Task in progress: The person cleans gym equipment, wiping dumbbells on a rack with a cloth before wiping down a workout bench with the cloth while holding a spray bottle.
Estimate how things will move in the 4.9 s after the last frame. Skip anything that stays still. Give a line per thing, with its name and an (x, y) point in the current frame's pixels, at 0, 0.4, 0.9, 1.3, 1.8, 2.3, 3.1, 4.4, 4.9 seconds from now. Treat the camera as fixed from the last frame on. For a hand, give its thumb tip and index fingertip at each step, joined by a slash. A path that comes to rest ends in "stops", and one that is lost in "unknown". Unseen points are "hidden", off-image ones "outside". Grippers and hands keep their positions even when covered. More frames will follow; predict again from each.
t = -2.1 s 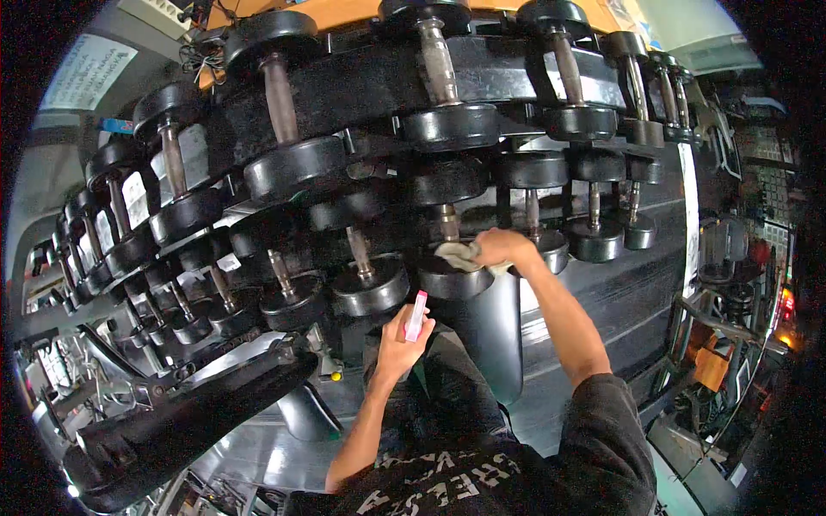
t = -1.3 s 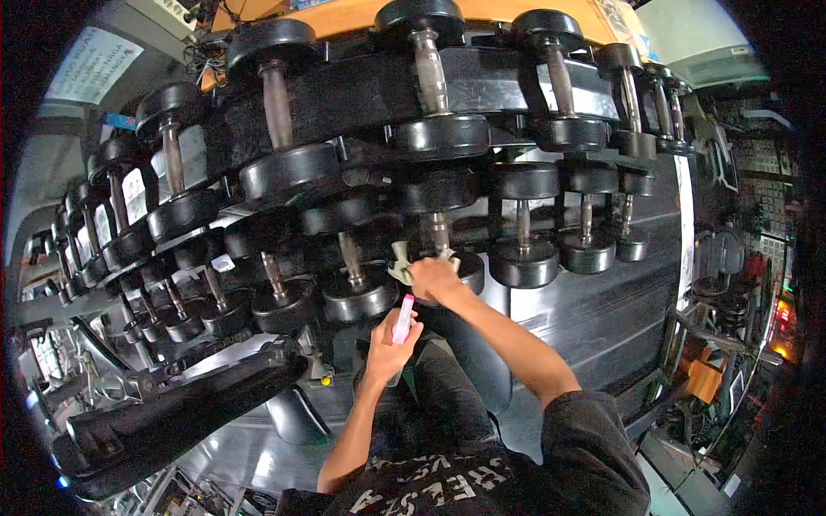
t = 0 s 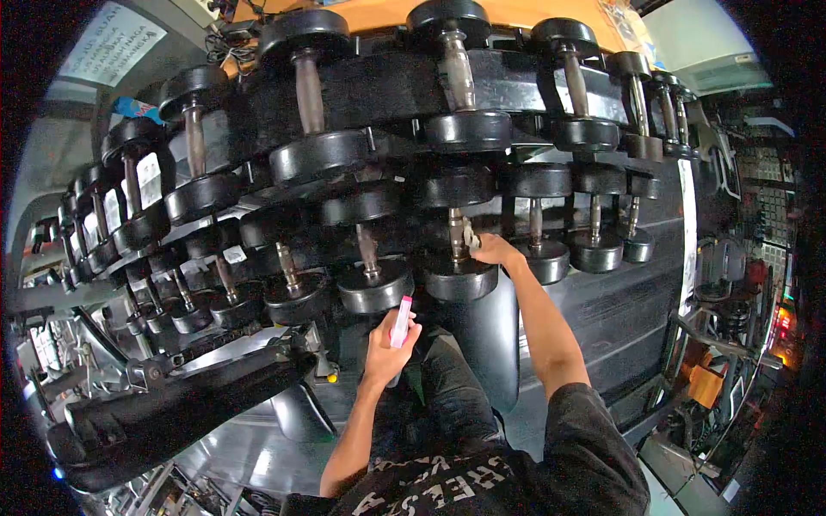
beige cleaning cloth: (470, 239) (495, 266) (480, 288) (473, 279) (531, 298) (452, 282) (466, 285) (496, 254) (431, 279)
spray bottle with pink nozzle: (400, 324) (404, 350) (414, 359) (423, 341) (450, 336) (447, 345) (435, 350) (426, 358) (417, 360)
left hand: (418, 325)/(412, 318) (422, 352)/(416, 344) (432, 363)/(425, 354) (441, 346)/(435, 338) (462, 339)/(456, 335) (461, 345)/(454, 340) (449, 347)/(445, 341) (444, 352)/(440, 347) (435, 354)/(430, 347)
right hand: (470, 249)/(475, 239) (495, 271)/(493, 260) (495, 283)/(497, 276) (473, 291)/(505, 269) (541, 303)/(535, 290) (469, 299)/(467, 282) (487, 292)/(482, 279) (494, 269)/(494, 261) (435, 305)/(427, 296)

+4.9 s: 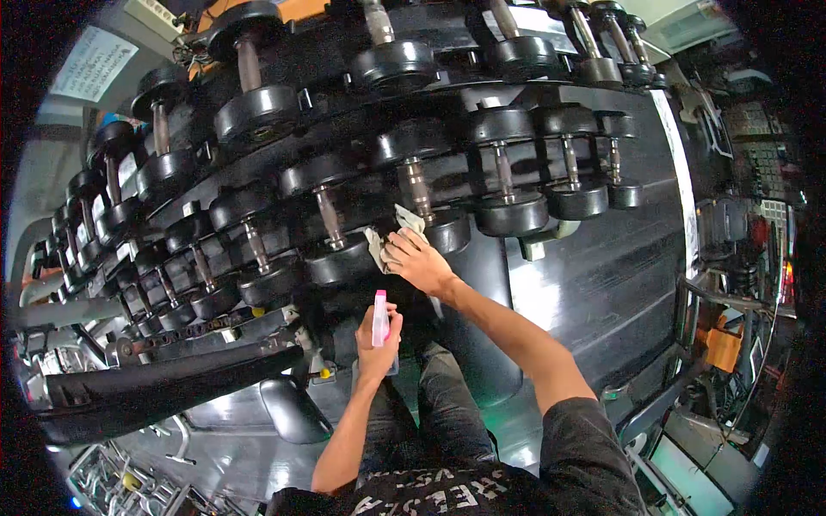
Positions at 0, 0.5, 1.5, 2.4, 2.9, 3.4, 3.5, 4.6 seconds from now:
beige cleaning cloth: (394, 237) (475, 214) (450, 224) (396, 283) (476, 288) (454, 244) (458, 247) (447, 266)
spray bottle with pink nozzle: (379, 320) (386, 335) (396, 335) (413, 333) (432, 328) (414, 332) (413, 331) (390, 335)
left hand: (399, 312)/(393, 305) (406, 329)/(401, 321) (415, 328)/(410, 319) (433, 331)/(430, 321) (453, 330)/(451, 319) (435, 332)/(434, 322) (434, 332)/(434, 322) (412, 332)/(411, 323)
right hand: (402, 265)/(392, 256) (473, 227)/(478, 219) (468, 236)/(471, 220) (415, 291)/(411, 273) (493, 284)/(482, 273) (456, 241)/(453, 233) (460, 245)/(457, 238) (452, 262)/(450, 250)

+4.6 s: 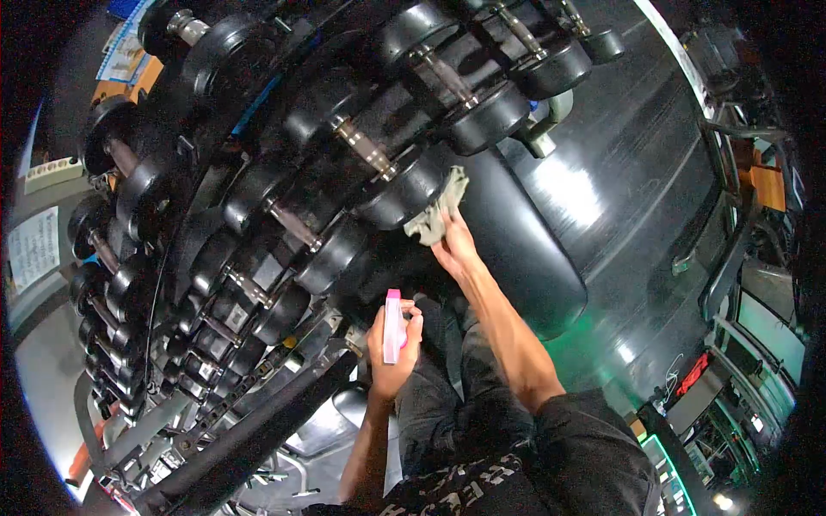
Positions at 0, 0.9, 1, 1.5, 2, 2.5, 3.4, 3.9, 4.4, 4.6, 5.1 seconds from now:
beige cleaning cloth: (439, 212) (431, 226) (439, 232) (387, 230) (480, 217) (565, 410) (619, 450) (633, 453) (648, 428) (665, 400) (698, 284)
spray bottle with pink nozzle: (392, 328) (367, 346) (365, 346) (360, 363) (354, 419) (405, 495) outside outside (569, 504) (583, 475) (571, 362)
left hand: (417, 314)/(412, 303) (386, 333)/(381, 325) (385, 334)/(379, 325) (378, 350)/(371, 341) (378, 411)/(368, 399) (426, 489)/(415, 483) outside outside (584, 499)/(571, 500) (597, 467)/(589, 466) (589, 343)/(578, 345)
right hand: (441, 204)/(434, 192) (443, 218)/(435, 206) (461, 219)/(444, 208) (410, 196)/(392, 196) (495, 228)/(478, 199) (606, 413)/(578, 380) (644, 444)/(625, 440) (653, 448)/(639, 448) (669, 419)/(656, 418) (686, 388)/(674, 388) (714, 267)/(699, 267)

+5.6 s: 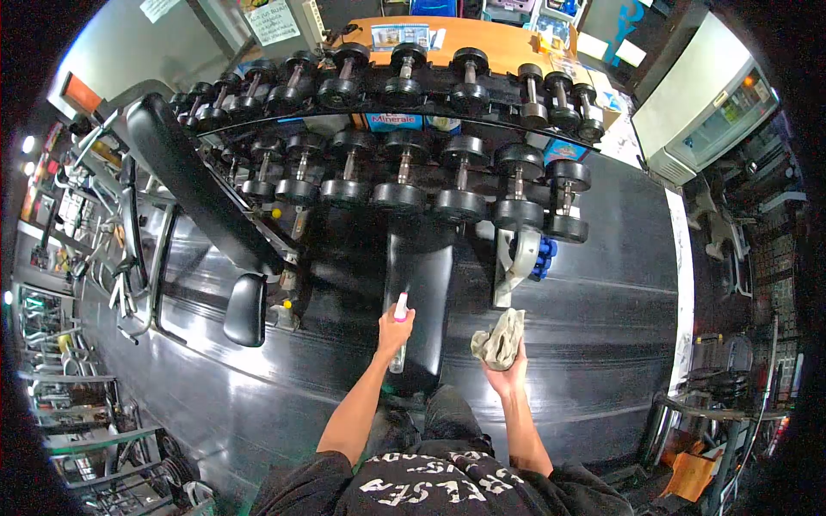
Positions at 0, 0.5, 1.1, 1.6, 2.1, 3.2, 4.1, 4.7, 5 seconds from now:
beige cleaning cloth: (499, 339) (498, 379) (443, 449) (436, 465) (445, 396) (411, 223) (384, 225) (448, 222) (415, 221)
spray bottle with pink nozzle: (400, 311) (386, 372) (361, 440) (357, 446) (363, 405) (377, 312) (381, 304) stops
left hand: (412, 307)/(408, 310) (395, 369)/(391, 370) (367, 441)/(364, 439) (367, 450)/(364, 445) (379, 403)/(376, 400) (387, 310)/(386, 307) (393, 302)/(392, 298) (393, 297)/(391, 295) (394, 294)/(392, 291)
right hand: (522, 334)/(506, 323) (522, 376)/(505, 363) (468, 449)/(450, 435) (465, 469)/(446, 451) (472, 394)/(452, 379) (408, 224)/(408, 218) (395, 225)/(388, 220) (448, 224)/(455, 218) (421, 226)/(417, 217)

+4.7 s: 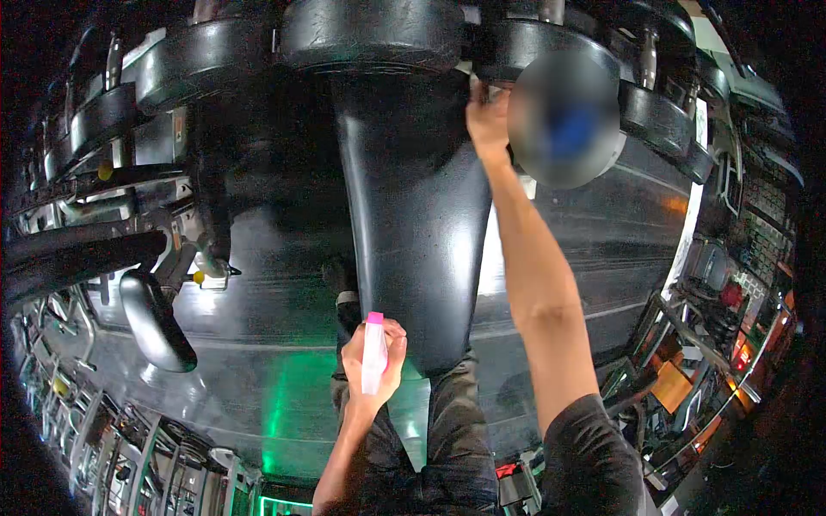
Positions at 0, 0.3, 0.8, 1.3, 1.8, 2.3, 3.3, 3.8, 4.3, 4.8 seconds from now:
beige cleaning cloth: (480, 83) (405, 84) (473, 85) (495, 101) (540, 139) (492, 157) (316, 87) (349, 195) (328, 103) (373, 208)
spray bottle with pink nozzle: (373, 353) (375, 354) (397, 362) (359, 368) (364, 377) (375, 380) (317, 377) (331, 389) (343, 388) (335, 390)
left hand: (401, 331)/(394, 327) (405, 330)/(397, 324) (425, 337)/(420, 330) (389, 344)/(381, 337) (393, 351)/(387, 347) (403, 356)/(396, 352) (340, 354)/(331, 346) (356, 365)/(346, 357) (368, 368)/(359, 362) (361, 367)/(353, 362)
right hand: (481, 87)/(496, 77) (421, 94)/(411, 74) (499, 96)/(500, 83) (500, 122)/(508, 112) (541, 130)/(534, 131) (492, 178)/(499, 158) (350, 95)/(328, 81) (344, 212)/(343, 202) (365, 114)/(343, 105) (398, 212)/(380, 198)

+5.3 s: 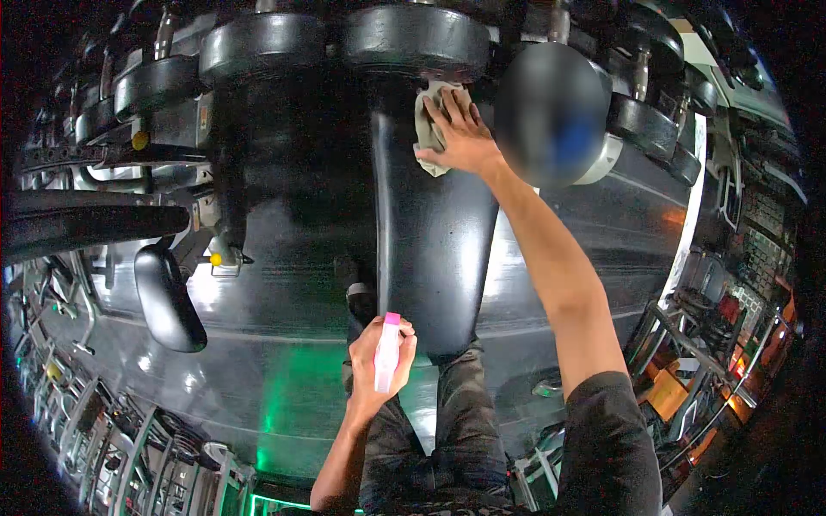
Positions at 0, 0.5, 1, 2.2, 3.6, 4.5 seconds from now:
beige cleaning cloth: (434, 126) (437, 103) (444, 186) (504, 123) (490, 256) (381, 207)
spray bottle with pink nozzle: (387, 353) (395, 351) (409, 347) (430, 362) (452, 375) (402, 411)
left hand: (410, 334)/(405, 328) (419, 332)/(415, 324) (434, 327)/(428, 328) (454, 340)/(451, 341) (475, 353)/(475, 347) (421, 391)/(417, 387)
right hand: (422, 148)/(429, 94) (433, 111)/(445, 90) (456, 206)/(453, 174) (495, 132)/(513, 110) (491, 252)/(495, 241) (370, 223)/(367, 214)

